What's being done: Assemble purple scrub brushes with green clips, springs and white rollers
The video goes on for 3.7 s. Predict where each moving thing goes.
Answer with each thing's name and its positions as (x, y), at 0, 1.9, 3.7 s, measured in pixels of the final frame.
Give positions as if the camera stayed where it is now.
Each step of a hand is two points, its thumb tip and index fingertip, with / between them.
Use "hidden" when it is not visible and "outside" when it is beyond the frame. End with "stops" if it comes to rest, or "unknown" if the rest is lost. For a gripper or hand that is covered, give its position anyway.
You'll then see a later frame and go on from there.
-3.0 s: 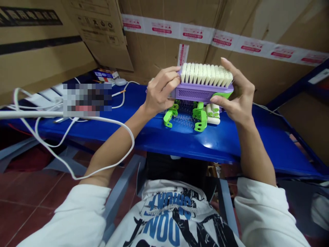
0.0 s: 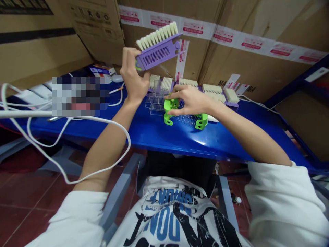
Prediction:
purple scrub brush: (159, 48) (246, 69) (227, 70)
white roller with green ends: hidden (227, 56) (216, 78)
left hand: (150, 68)/(141, 57) (155, 83)/(143, 40) (221, 80)/(226, 69)
right hand: (166, 114)/(164, 100) (253, 73)/(249, 69) unknown

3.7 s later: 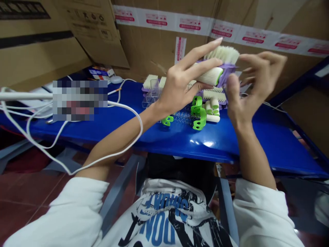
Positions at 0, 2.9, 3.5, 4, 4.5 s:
purple scrub brush: (222, 66) (252, 101) (250, 103) (247, 99) (247, 99)
white roller with green ends: (211, 75) (168, 61) (171, 61) (173, 66) (196, 84)
left hand: (215, 77)/(222, 65) (174, 60)/(171, 61) (176, 61)/(173, 61) (180, 67)/(174, 63) (199, 87)/(195, 78)

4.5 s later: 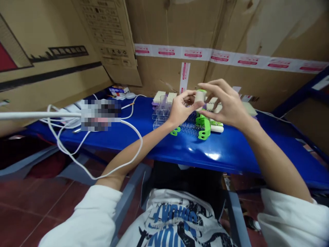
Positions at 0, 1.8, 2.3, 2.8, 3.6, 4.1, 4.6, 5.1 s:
purple scrub brush: (159, 99) (159, 99) (159, 99) (159, 99) (158, 100) (147, 92) (148, 84) (145, 84)
white roller with green ends: (200, 99) (217, 136) stops
left hand: (203, 103)/(199, 95) (139, 78)/(147, 94) (147, 84)/(147, 93) (150, 94)/(151, 91) (156, 101)/(153, 98) (151, 94)/(138, 87) (151, 89)/(135, 78) (150, 89)/(135, 77)
right hand: (200, 112)/(199, 90) (250, 95)/(249, 93) unknown

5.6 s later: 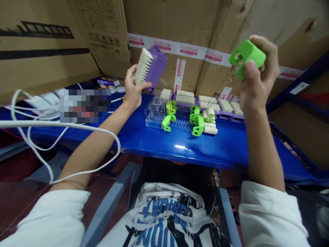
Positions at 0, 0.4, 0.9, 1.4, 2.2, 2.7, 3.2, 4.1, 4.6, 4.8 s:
purple scrub brush: (151, 67) (149, 42) (169, 79) (180, 91) (189, 95) (186, 94) (200, 88) (184, 83) (176, 88) (176, 93)
green clip with spring: (247, 58) (237, 84) (218, 91) (215, 96) (211, 107) (206, 109) (228, 93) hidden hidden hidden
white roller with green ends: (210, 130) (210, 130) (210, 130) (210, 130) (210, 130) (210, 130) (210, 130) (211, 130) (231, 109) (210, 88)
left hand: (152, 80)/(141, 69) (161, 59)/(163, 44) (177, 86)/(173, 82) (191, 103)/(183, 84) (194, 112)/(191, 95) (196, 110)/(188, 89) (195, 110)/(182, 75) (183, 95)/(169, 65) (190, 106)/(171, 68) (189, 111)/(177, 78)
right hand: (248, 66)/(250, 44) (245, 84)/(236, 75) (219, 96)/(217, 79) unknown

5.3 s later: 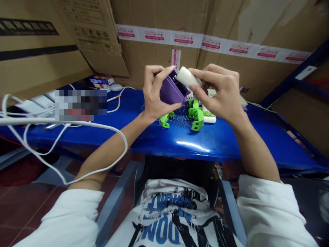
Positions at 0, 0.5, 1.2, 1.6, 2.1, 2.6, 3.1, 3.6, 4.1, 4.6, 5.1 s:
purple scrub brush: (172, 89) (172, 92) (174, 91) (175, 92) (175, 93) (178, 98) (186, 130) (187, 129) (187, 130) stops
white roller with green ends: (189, 78) (185, 80) (187, 76) (188, 77) (187, 81) (187, 83) (187, 107) (192, 108) (195, 111) (190, 111) (192, 112)
left hand: (188, 104)/(173, 68) (189, 106)/(173, 68) (192, 102)/(173, 66) (195, 106)/(176, 66) (194, 109)/(175, 67) (200, 114)/(175, 71) (199, 119)/(189, 101) (196, 110)/(201, 96) (186, 108)/(202, 109) (198, 115)/(200, 109) (193, 111)/(198, 111)
right hand: (188, 84)/(183, 79) (182, 82)/(180, 78) (193, 76)/(183, 70) (194, 73)/(185, 69) (192, 77)/(185, 76) (198, 88)/(191, 78) (182, 116)/(181, 96) (189, 123)/(192, 94) (190, 130)/(202, 111) stops

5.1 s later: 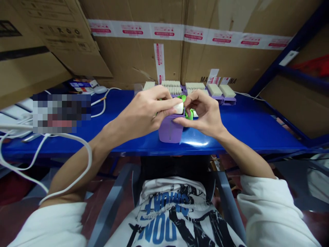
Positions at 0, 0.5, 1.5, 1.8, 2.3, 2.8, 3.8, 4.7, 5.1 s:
purple scrub brush: (171, 128) (171, 127) (172, 124) (165, 104) (125, 56) (135, 66) (158, 80) (158, 84) (158, 86)
green clip with spring: hidden hidden hidden (149, 131) (128, 85) hidden hidden hidden hidden
white roller with green ends: (175, 108) (175, 107) (176, 107) (188, 82) (132, 34) (154, 56) (182, 72) (183, 74) (183, 76)
clear plastic cap: hidden hidden hidden hidden (134, 117) (126, 120) (188, 69) (184, 75) (183, 76)
left hand: (176, 107)/(182, 106) (180, 109)/(182, 105) (171, 139)/(166, 100) (161, 136)/(181, 95) (134, 83)/(116, 55) (144, 79)/(122, 50) (164, 97)/(148, 67) (164, 100)/(151, 70) (164, 102)/(152, 75)
right hand: (173, 126)/(185, 108) (171, 121)/(172, 93) (175, 126)/(164, 104) (184, 113)/(177, 70) (135, 121)/(137, 122) (136, 120)/(115, 111) (183, 70)/(181, 49) (168, 82)/(169, 56) (170, 82)/(169, 59)

